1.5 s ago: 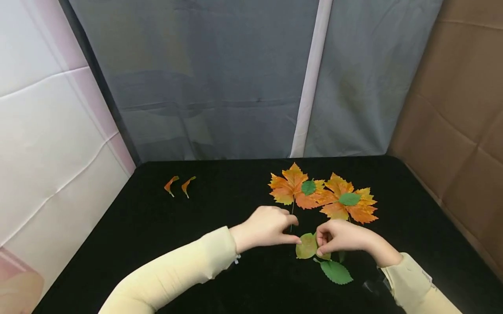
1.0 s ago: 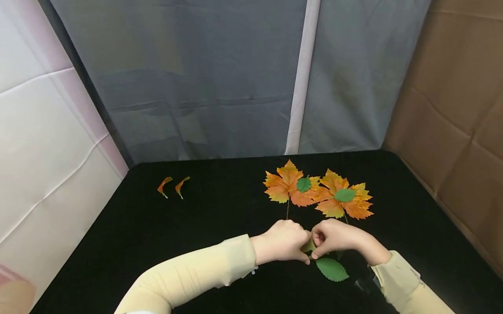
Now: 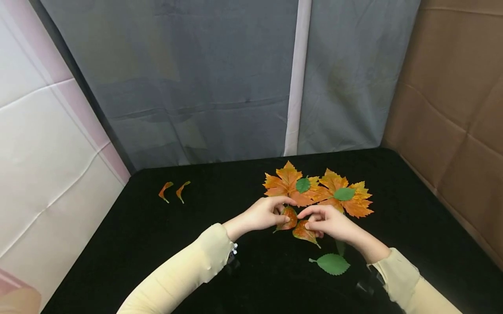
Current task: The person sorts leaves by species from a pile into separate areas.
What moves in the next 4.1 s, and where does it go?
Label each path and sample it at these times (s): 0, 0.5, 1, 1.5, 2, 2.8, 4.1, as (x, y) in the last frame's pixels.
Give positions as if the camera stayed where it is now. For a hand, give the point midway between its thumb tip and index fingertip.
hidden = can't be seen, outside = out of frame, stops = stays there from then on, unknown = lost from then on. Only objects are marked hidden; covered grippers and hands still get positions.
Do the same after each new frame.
small orange leaf with yellow-green back: (288, 219) (273, 203) (226, 177) (204, 182) (205, 188) (204, 189) (202, 191)
small orange leaf with yellow-green back: (305, 232) (300, 236) (301, 237) (300, 238) (300, 237) (300, 236) (247, 198)
left hand: (281, 211) (265, 198) (216, 171) (193, 176) (193, 183) (194, 188) (192, 191)
right hand: (291, 222) (289, 231) (288, 235) (288, 235) (288, 235) (289, 234) (235, 195)

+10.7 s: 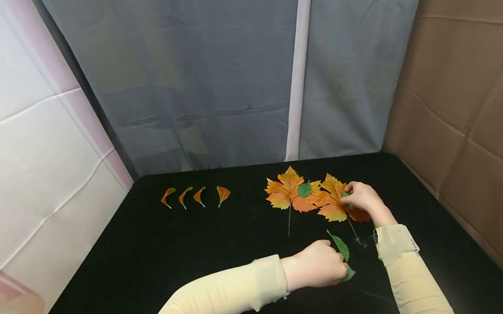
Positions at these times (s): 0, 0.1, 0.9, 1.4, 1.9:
left hand: (324, 275) (325, 272) (333, 264) (336, 260) (326, 259)

